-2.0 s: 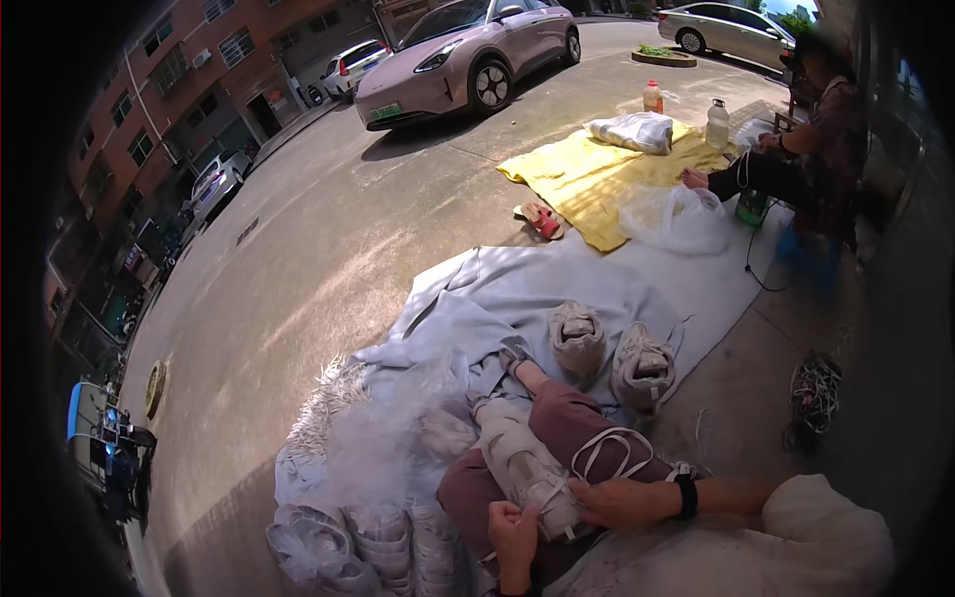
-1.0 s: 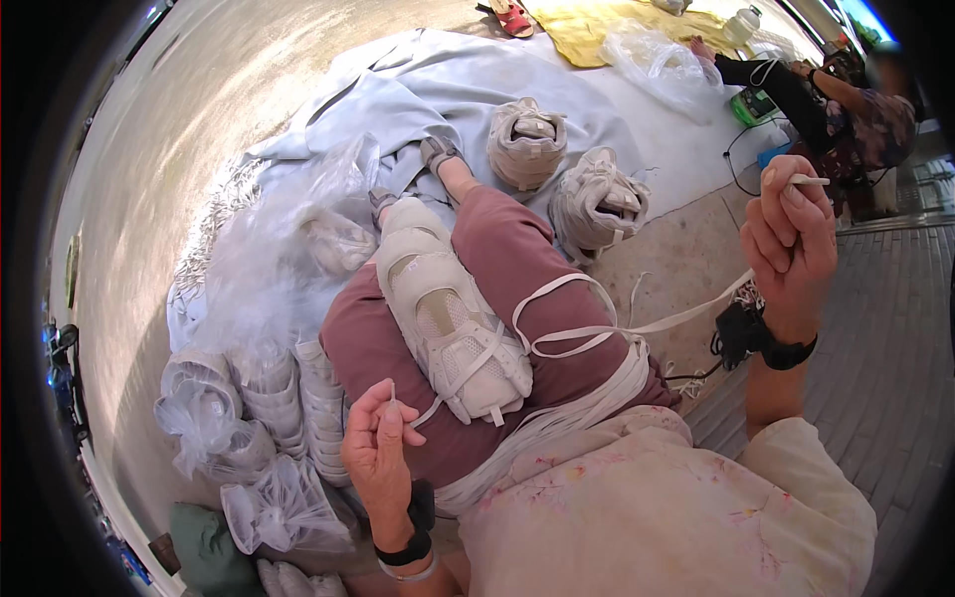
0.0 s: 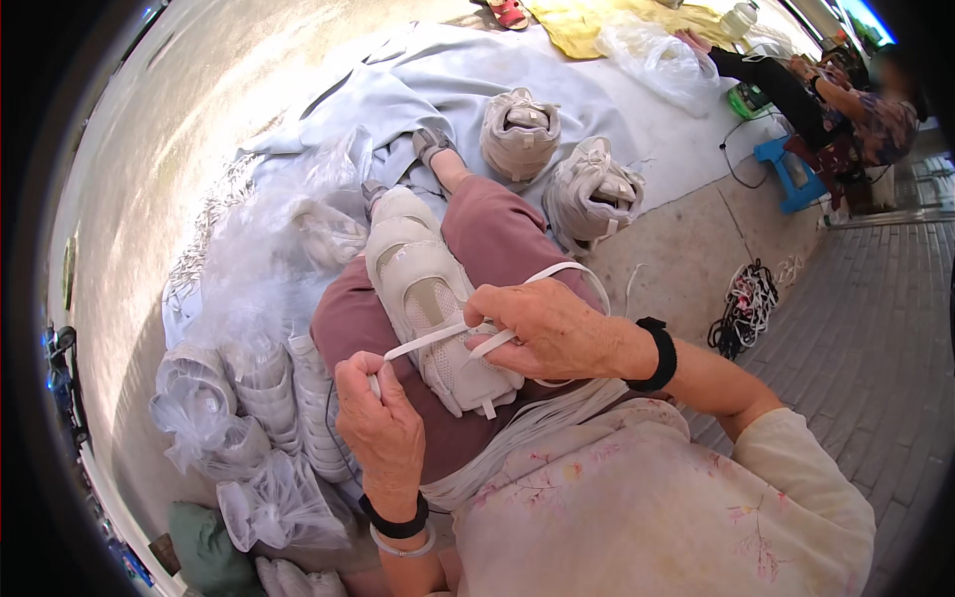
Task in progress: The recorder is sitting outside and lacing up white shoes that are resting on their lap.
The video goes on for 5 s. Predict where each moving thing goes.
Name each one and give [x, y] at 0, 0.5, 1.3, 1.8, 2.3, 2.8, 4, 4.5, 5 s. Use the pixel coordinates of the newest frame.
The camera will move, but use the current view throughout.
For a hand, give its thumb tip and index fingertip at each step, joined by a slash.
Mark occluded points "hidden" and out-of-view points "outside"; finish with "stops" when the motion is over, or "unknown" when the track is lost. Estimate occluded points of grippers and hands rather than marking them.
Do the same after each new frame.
left hand: [390, 366]/[384, 367] [403, 383]/[398, 371] [432, 341]/[421, 358] [436, 341]/[423, 357] stops
right hand: [484, 351]/[483, 321] [502, 343]/[489, 321] [489, 348]/[491, 337] [475, 340]/[473, 330] stops

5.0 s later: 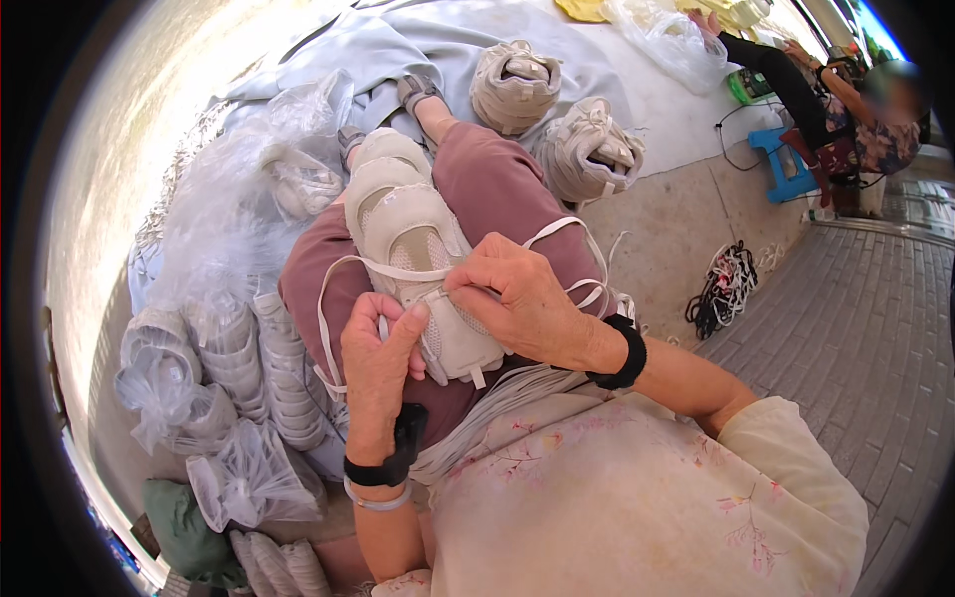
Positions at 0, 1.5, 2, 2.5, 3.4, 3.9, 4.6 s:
white shoelace: [436, 276] [435, 276] [430, 276] [415, 279] [460, 271] stops
left hand: [421, 304]/[401, 319] [421, 306]/[403, 319] [421, 306]/[402, 319] [421, 311]/[401, 319] [416, 312]/[413, 303] [401, 329]/[391, 316] [374, 380]/[374, 398]
right hand: [462, 292]/[458, 286] [473, 301]/[460, 285] [459, 298]/[456, 286] [451, 301]/[439, 289] [506, 262]/[511, 239] [524, 273]/[527, 251] [434, 356]/[417, 337]

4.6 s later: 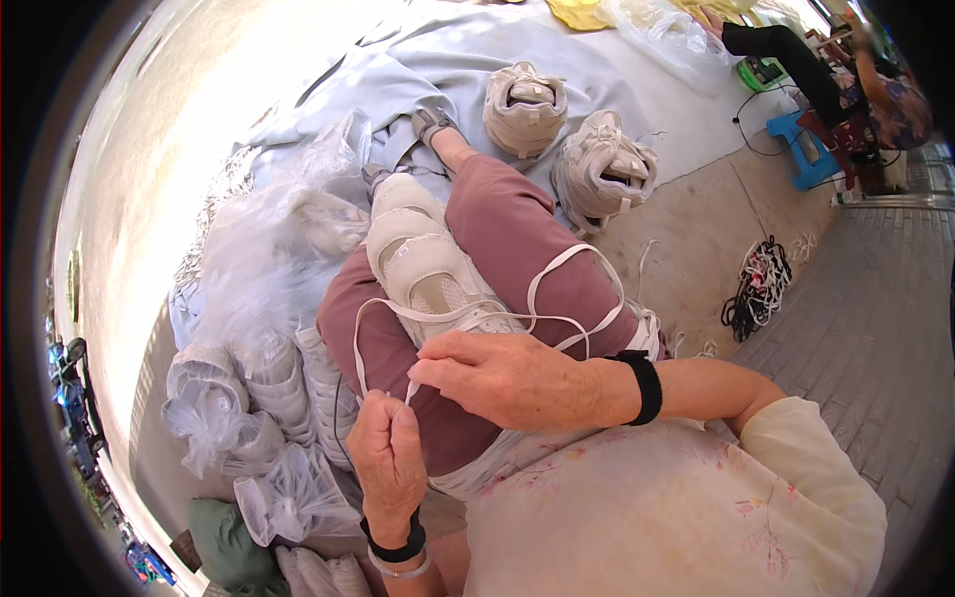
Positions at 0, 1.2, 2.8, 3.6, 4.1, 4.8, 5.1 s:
white shoelace: [475, 309] [463, 314] [392, 368] [456, 366] [424, 393] [412, 386] [426, 424]
left hand: [402, 412]/[404, 428] [441, 413]/[423, 402] unknown
right hand: [453, 390]/[435, 376] [453, 416]/[442, 411] [498, 302]/[491, 291] [506, 383]/[479, 358] [496, 379]/[481, 367] [495, 428]/[478, 423] [618, 288]/[592, 311]

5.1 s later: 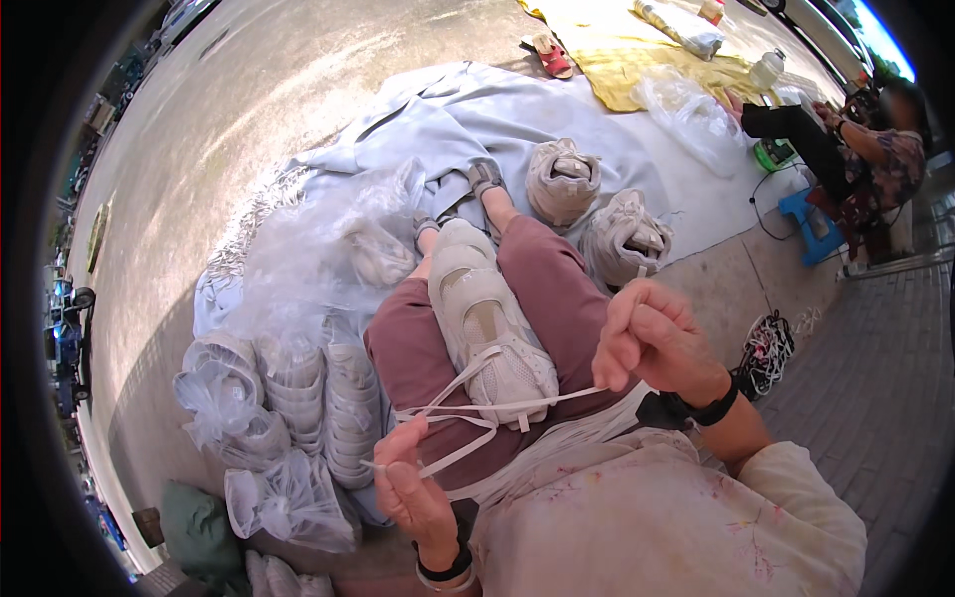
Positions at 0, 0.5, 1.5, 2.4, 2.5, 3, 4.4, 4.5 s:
white shoelace: [475, 406] [520, 341] [493, 353] [490, 351] [495, 349] [495, 349] [480, 353] [483, 353]
left hand: [389, 464]/[403, 428] [225, 553]/[230, 522] [467, 371]/[456, 376] [464, 356]/[449, 366] [464, 357]/[449, 364] [450, 386]/[452, 392] [459, 352]/[451, 352] [460, 352]/[450, 353]
right hand: [636, 311]/[615, 327] [832, 232]/[820, 212] [534, 353]/[538, 347] [527, 357]/[531, 352] [535, 337]/[539, 329] [542, 333]/[530, 317] [520, 340]/[519, 330] [520, 336]/[524, 325]

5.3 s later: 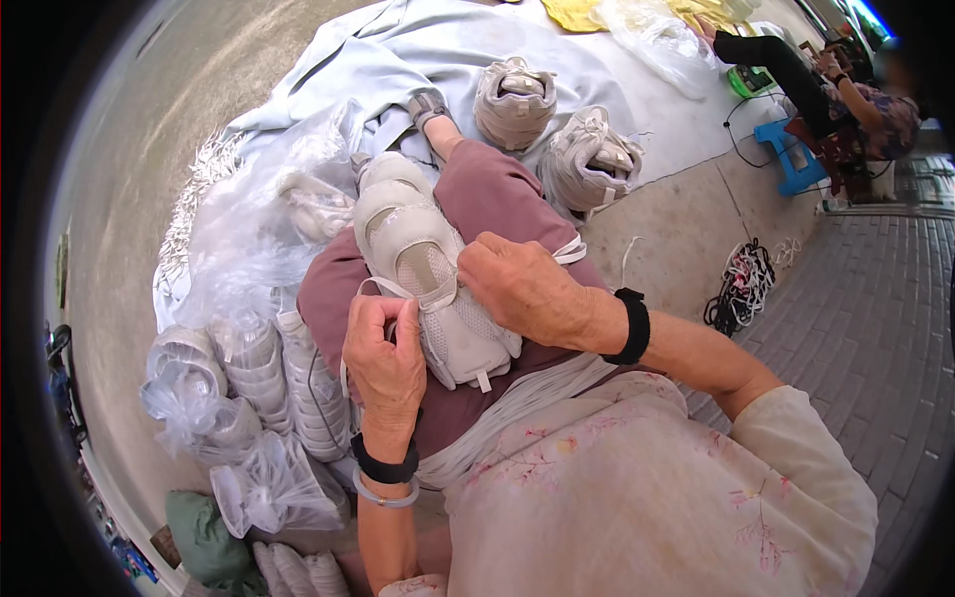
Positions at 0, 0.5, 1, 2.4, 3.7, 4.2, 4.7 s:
white shoelace: [434, 301] [431, 295] [444, 285] [440, 282] [454, 296] [464, 294] [451, 290]
left hand: [409, 301]/[400, 314] [407, 299]/[399, 308] [451, 314]/[418, 306] [446, 296]/[417, 303] [464, 316]/[446, 320] [455, 323]/[439, 333] [440, 340]/[410, 315]
right hand: [469, 281]/[474, 272] [453, 280]/[460, 268] [480, 325]/[470, 287] [485, 305]/[470, 288] [477, 319]/[470, 302] [494, 326]/[476, 302] [462, 402]/[461, 391]

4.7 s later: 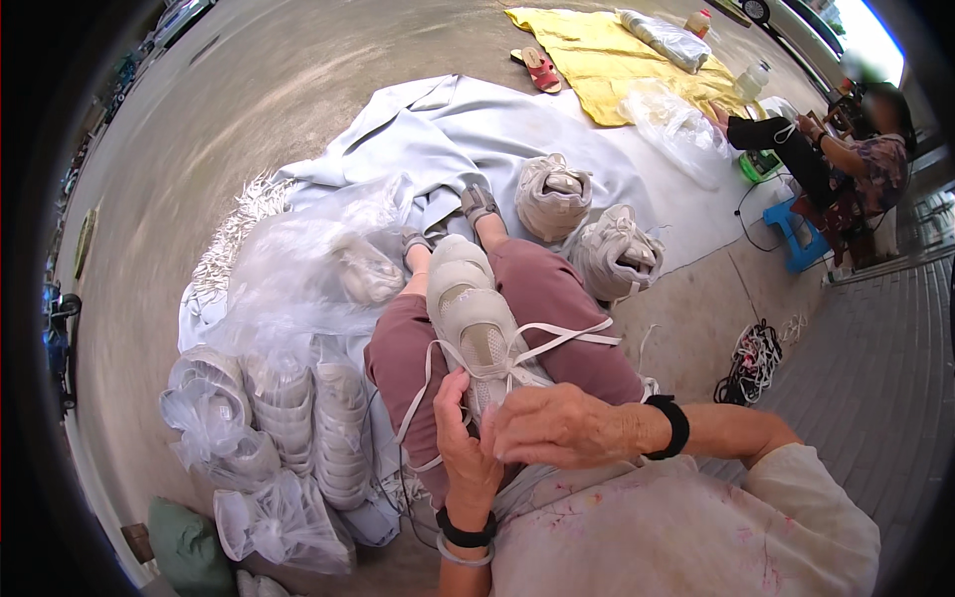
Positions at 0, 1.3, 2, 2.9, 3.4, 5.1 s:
white shoelace: [510, 361] [479, 369] [473, 372] [499, 347] [503, 343] [517, 337]
left hand: [491, 404]/[469, 379] [455, 387]/[459, 352] [463, 383]/[456, 355] [458, 378]/[461, 374] [461, 376]/[460, 363] [500, 408]/[462, 359]
right hand: [516, 452]/[515, 443] [484, 376]/[494, 369] [480, 376]/[492, 367] [488, 379]/[491, 376] [490, 378]/[490, 372] [572, 372]/[570, 390]

